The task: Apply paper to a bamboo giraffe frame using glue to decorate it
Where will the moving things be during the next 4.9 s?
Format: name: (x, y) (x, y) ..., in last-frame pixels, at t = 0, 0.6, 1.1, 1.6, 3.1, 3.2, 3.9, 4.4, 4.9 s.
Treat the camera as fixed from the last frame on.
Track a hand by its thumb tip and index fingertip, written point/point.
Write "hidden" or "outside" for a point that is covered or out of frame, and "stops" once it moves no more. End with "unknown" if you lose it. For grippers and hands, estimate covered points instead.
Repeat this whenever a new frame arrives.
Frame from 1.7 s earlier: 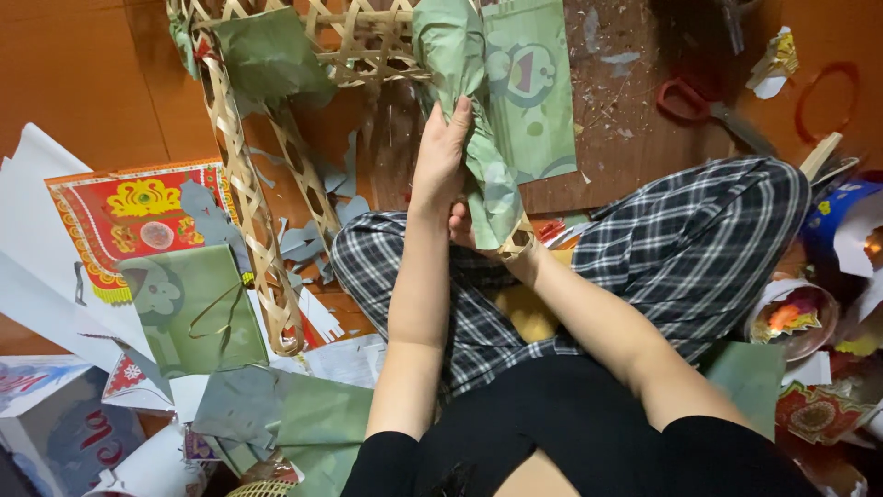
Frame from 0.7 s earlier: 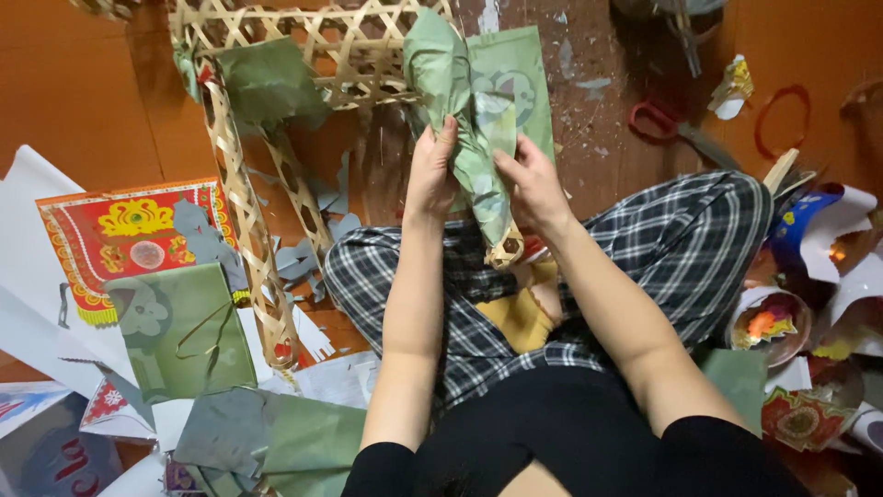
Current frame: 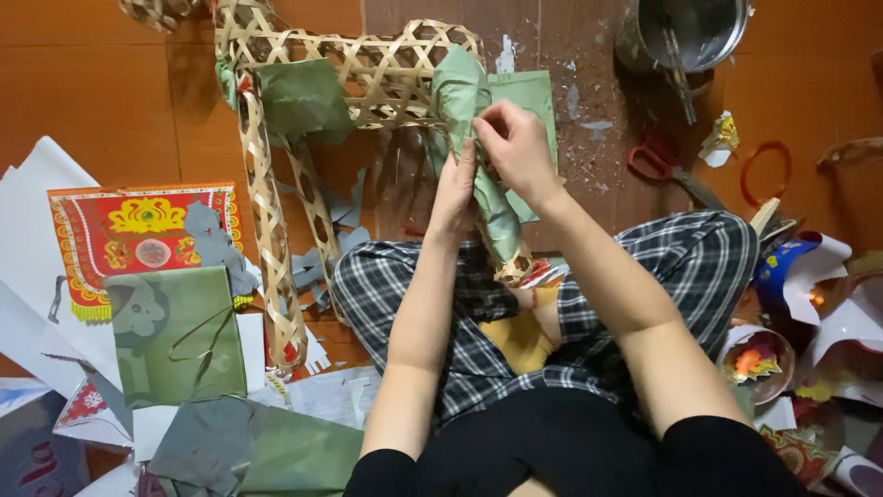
woven bamboo giraffe frame: (353, 77) (344, 70) (280, 49) (216, 13) stops
green patterned paper sheet: (472, 138) (476, 183) (391, 108) (304, 82) stops
green patterned paper sheet: (530, 99) (530, 99) (530, 99) (517, 131) (518, 142) (500, 151) (453, 150) (464, 152) (473, 144)
pair of wooden glue sticks: (680, 76) (680, 76) (680, 76) (680, 76) (646, 94) (619, 86) (441, 180) (499, 219) (440, 139)
left hand: (468, 136)/(476, 132) (438, 139)/(469, 128) (395, 110)/(358, 85) (444, 192)/(417, 185) (436, 193)/(435, 185) (442, 195)/(441, 189) (448, 185)/(452, 187) (454, 189)/(452, 179) (446, 194)/(449, 188)
right hand: (473, 124)/(476, 123) (449, 73)/(426, 41) (473, 185)/(485, 147) (474, 183)/(487, 141) (625, 140)/(615, 130) (618, 142)/(601, 134) (483, 219)/(471, 183) (538, 269)/(531, 230) (469, 182)/(464, 150)

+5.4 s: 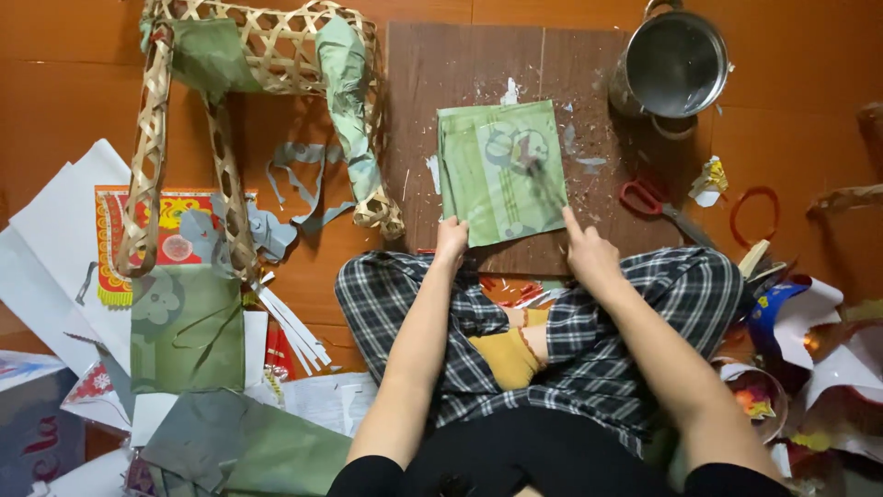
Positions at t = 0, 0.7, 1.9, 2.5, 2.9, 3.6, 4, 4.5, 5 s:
woven bamboo giraffe frame: (259, 50) (259, 50) (233, 90) (238, 58) (270, 138) (321, 103) (327, 94) (349, 74) (344, 76)
green patterned paper sheet: (504, 173) (509, 163) (623, 198) (561, 228) (535, 282) (424, 203) (425, 207) (415, 191) (390, 168)
pair of wooden glue sticks: (548, 189) (646, 112) stops
left hand: (469, 222)/(472, 222) (486, 204)/(485, 210) (144, 246)/(172, 239) outside (490, 244)/(490, 233) (358, 200)/(323, 180) (358, 175)/(336, 154) (355, 169)/(329, 148) (384, 143)/(339, 142)
right hand: (572, 237)/(563, 206) (558, 178)/(563, 154) (708, 218)/(709, 194) (629, 249)/(623, 243) (504, 262)/(501, 252) (325, 150)/(298, 139) (323, 139)/(305, 134) (381, 184)/(367, 151) (413, 237)/(400, 177)

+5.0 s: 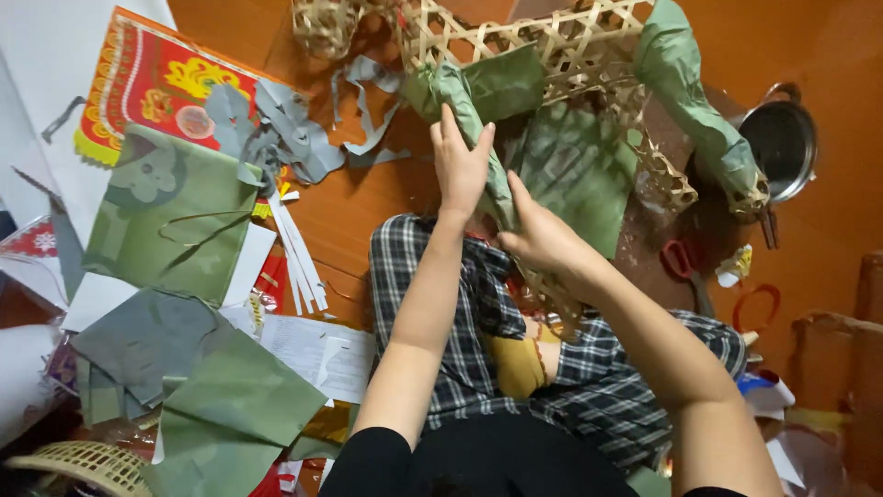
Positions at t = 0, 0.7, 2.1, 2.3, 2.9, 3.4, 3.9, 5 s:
woven bamboo giraffe frame: (555, 55) (572, 67) (568, 81) (571, 81) outside outside (421, 9) (421, 9)
green patterned paper sheet: (486, 155) (493, 178) (491, 151) (495, 155) (682, 145) (574, 155) stops
green patterned paper sheet: (579, 173) (579, 173) (579, 173) (579, 173) (579, 173) (618, 234) (576, 201) (579, 200)
pair of wooden glue sticks: (766, 214) (766, 214) (766, 214) (766, 214) (766, 214) (766, 214) (766, 214) (752, 240)
left hand: (496, 129)/(445, 105) (491, 128)/(454, 116) (491, 141)/(489, 139) (471, 138)/(483, 146) (452, 177)/(506, 152) (567, 206)/(587, 174) (515, 178)/(505, 177) (528, 215)/(519, 212)
right hand: (502, 239)/(509, 172) (529, 180)/(528, 175) (504, 176)/(505, 175) (477, 196)/(491, 181) (626, 167)/(638, 101) (592, 176)/(610, 144) (545, 237)/(547, 212) (709, 273)/(705, 257)

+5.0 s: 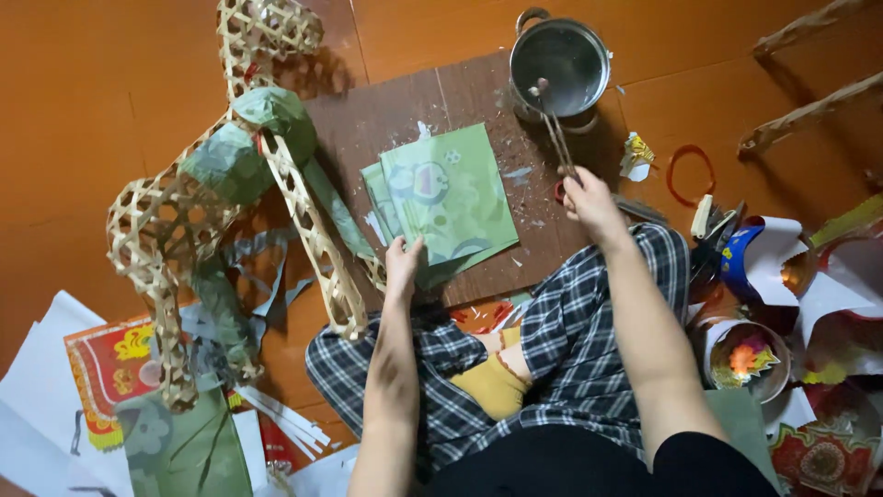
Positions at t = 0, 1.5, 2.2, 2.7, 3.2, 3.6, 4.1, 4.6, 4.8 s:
woven bamboo giraffe frame: (204, 191) (204, 191) (204, 191) (204, 191) (204, 191) (204, 191) (204, 191) (191, 200) (202, 232)
green patterned paper sheet: (450, 193) (446, 196) (444, 193) (441, 196) (437, 198) (434, 202) (435, 194) (421, 202) (397, 239)
pair of wooden glue sticks: (555, 134) hidden (448, 277) (392, 220) (572, 101) (576, 127) stops
left hand: (420, 237)/(415, 240) (421, 237)/(428, 234) (411, 237)/(411, 241) (408, 247)/(404, 245) (403, 252)/(411, 253) (404, 247)/(401, 247) (412, 248)/(409, 246) (333, 242)/(352, 231) (314, 233)/(321, 225)
right hand: (568, 174)/(561, 162) (538, 272)/(519, 242) (496, 326)/(481, 289) (439, 248)/(420, 222) (580, 134)/(586, 133) (532, 188)/(520, 170) (525, 199)/(501, 183) (451, 220)/(449, 222) (465, 242)/(457, 243)

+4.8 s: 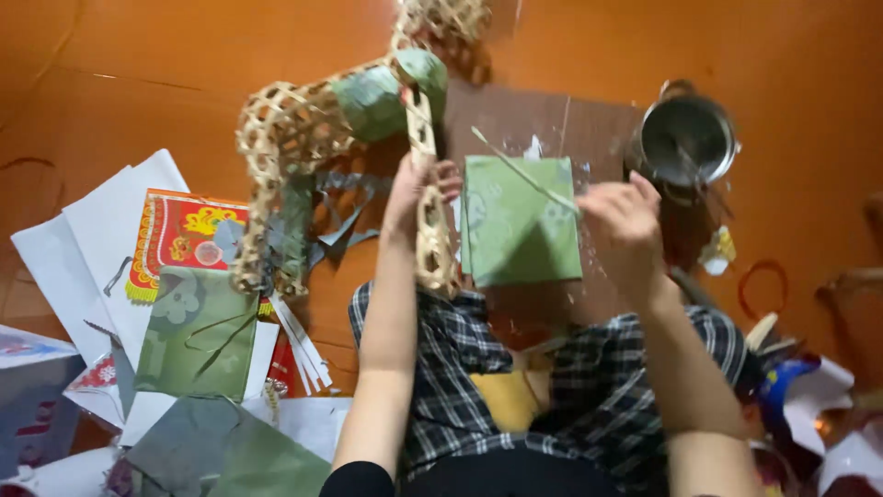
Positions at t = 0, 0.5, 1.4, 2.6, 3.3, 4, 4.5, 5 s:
woven bamboo giraffe frame: (334, 113) (364, 138) (376, 133) (372, 155) (367, 142) (375, 154) (369, 138) (339, 153)
green patterned paper sheet: (527, 173) (569, 230) (442, 153) (458, 196) (470, 160) (445, 157) (452, 165) (547, 61)
left hand: (426, 154)/(431, 152) (436, 195)/(464, 163) (390, 176)/(390, 181) (474, 131)/(449, 124) (458, 133)/(443, 101) (448, 217)/(469, 219) (474, 145)/(451, 137) (279, 284)/(264, 276)
right hand: (582, 204)/(575, 201) (586, 159)/(571, 148) (463, 87)/(477, 97) (446, 176)/(458, 141) (497, 190)/(468, 176) (428, 197)/(440, 182) (476, 228)/(478, 222) (461, 271)/(462, 239)

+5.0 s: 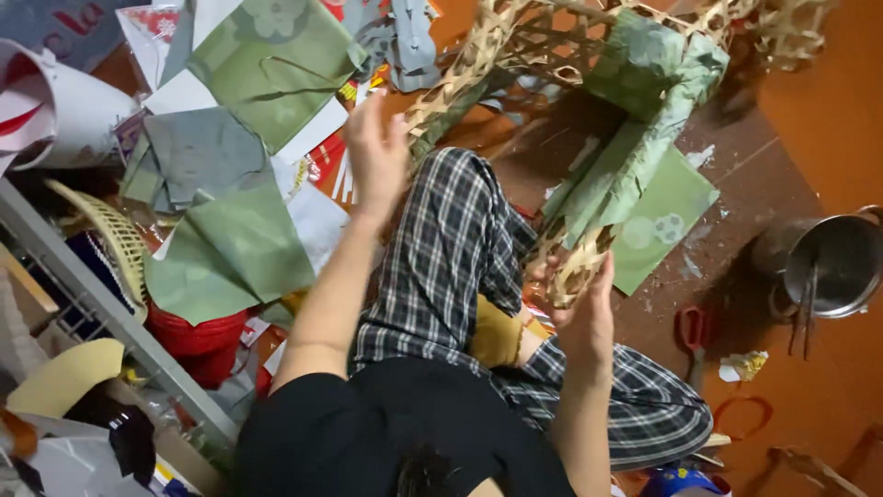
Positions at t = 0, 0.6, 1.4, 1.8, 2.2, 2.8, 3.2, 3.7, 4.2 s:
woven bamboo giraffe frame: (593, 44) (754, 77) (724, 108) stops
green patterned paper sheet: (651, 218) (651, 218) (657, 219) (651, 223) (669, 214) (664, 213) (661, 205) (642, 210) (652, 205)
pair of wooden glue sticks: (804, 306) (804, 306) (804, 306) (814, 318) (826, 331) (848, 310) (855, 310) (690, 236) (617, 282)
left hand: (411, 121)/(403, 100) (613, 137)/(620, 134) (580, 230)/(569, 215) (569, 224)/(567, 218) (590, 221)/(587, 204) (590, 225)/(581, 207) (601, 222)/(588, 215) (584, 227)/(579, 220) (588, 212)/(581, 208)
right hand: (598, 275)/(608, 237) outside (648, 263)/(673, 243) (831, 333)/(826, 329) (802, 347)/(819, 332) (805, 331)/(808, 320) (810, 333)/(816, 321) (658, 289)/(687, 259) (597, 334)/(612, 308)

